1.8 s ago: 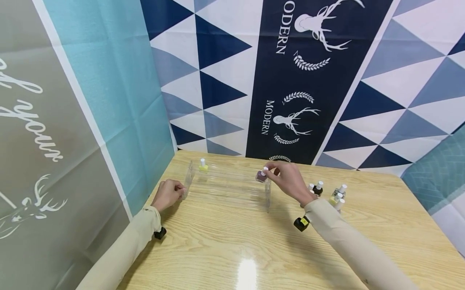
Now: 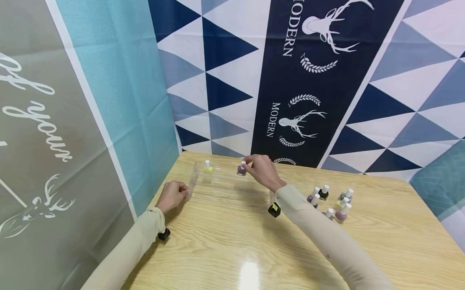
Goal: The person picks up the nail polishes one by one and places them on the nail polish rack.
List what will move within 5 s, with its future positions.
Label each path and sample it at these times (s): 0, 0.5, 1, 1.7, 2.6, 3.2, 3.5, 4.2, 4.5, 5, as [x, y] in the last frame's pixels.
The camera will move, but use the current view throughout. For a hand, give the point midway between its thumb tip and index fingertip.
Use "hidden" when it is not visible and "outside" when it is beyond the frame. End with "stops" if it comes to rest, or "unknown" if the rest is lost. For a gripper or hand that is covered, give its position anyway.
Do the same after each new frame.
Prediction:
right hand: [250, 165] [245, 167] [243, 168] [242, 169] [279, 172] [314, 179] [332, 184] [354, 203] [356, 206] [356, 208]

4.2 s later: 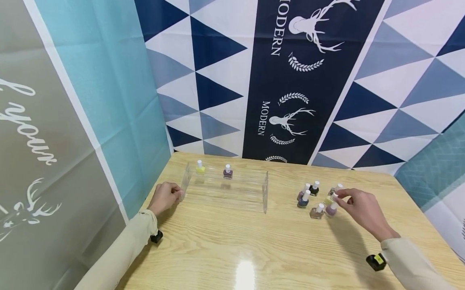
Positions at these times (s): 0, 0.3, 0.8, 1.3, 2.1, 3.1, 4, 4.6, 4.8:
light mauve nail polish bottle: [331, 209] [331, 209] [332, 208] [335, 209] [335, 204] [332, 196] [327, 191] [318, 188] [315, 187]
right hand: [343, 197] [344, 200] [345, 203] [347, 203] [348, 197] [346, 190] [341, 185] [333, 181] [328, 180]

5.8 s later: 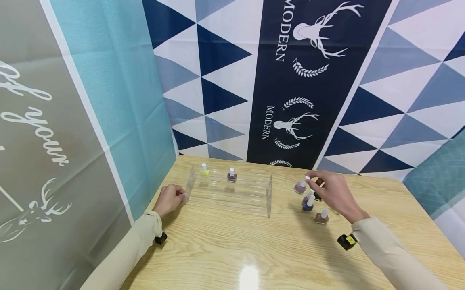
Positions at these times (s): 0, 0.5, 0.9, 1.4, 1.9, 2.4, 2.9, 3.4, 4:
light mauve nail polish bottle: [301, 186] [293, 183] [289, 182] [283, 180] [277, 177] [271, 175] [265, 174] [261, 176] [259, 176]
right hand: [314, 179] [306, 176] [301, 175] [295, 173] [288, 170] [281, 168] [274, 167] [270, 168] [267, 168]

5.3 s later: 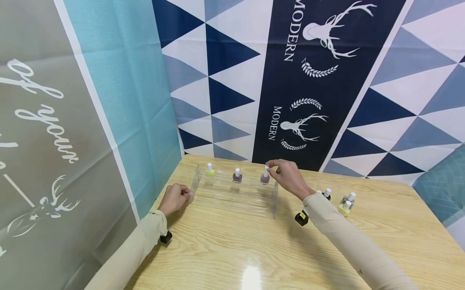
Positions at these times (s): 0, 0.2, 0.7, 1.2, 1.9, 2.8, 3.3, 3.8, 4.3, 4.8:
right hand: [274, 168] [278, 167] [301, 173] [328, 180] [355, 190] [361, 195] [360, 194] [359, 194] [360, 195] [365, 193]

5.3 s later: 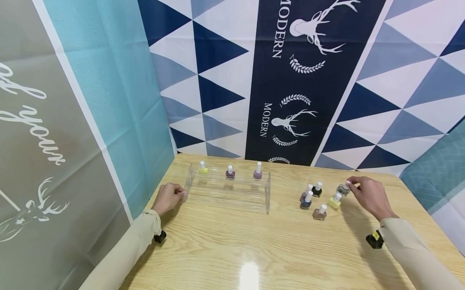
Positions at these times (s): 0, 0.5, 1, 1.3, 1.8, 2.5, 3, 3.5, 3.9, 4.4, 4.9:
gray glitter nail polish bottle: [344, 188] [339, 183] [331, 183] [324, 184] [317, 183] [307, 183] [299, 185] [290, 185] [281, 186] [273, 185] [266, 185]
right hand: [355, 183] [351, 178] [343, 177] [336, 178] [328, 178] [318, 178] [309, 179] [300, 180] [290, 180] [281, 180] [274, 180]

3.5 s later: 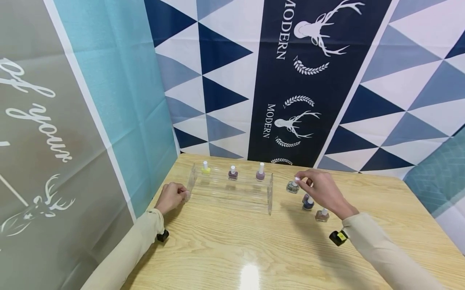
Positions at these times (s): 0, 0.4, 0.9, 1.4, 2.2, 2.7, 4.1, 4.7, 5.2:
gray glitter nail polish bottle: [293, 186] [284, 187] [275, 185] [269, 186] [257, 185] [245, 184] [221, 182] [213, 181] [207, 180]
right hand: [303, 181] [293, 181] [284, 180] [277, 181] [264, 180] [253, 179] [229, 177] [220, 176] [214, 175]

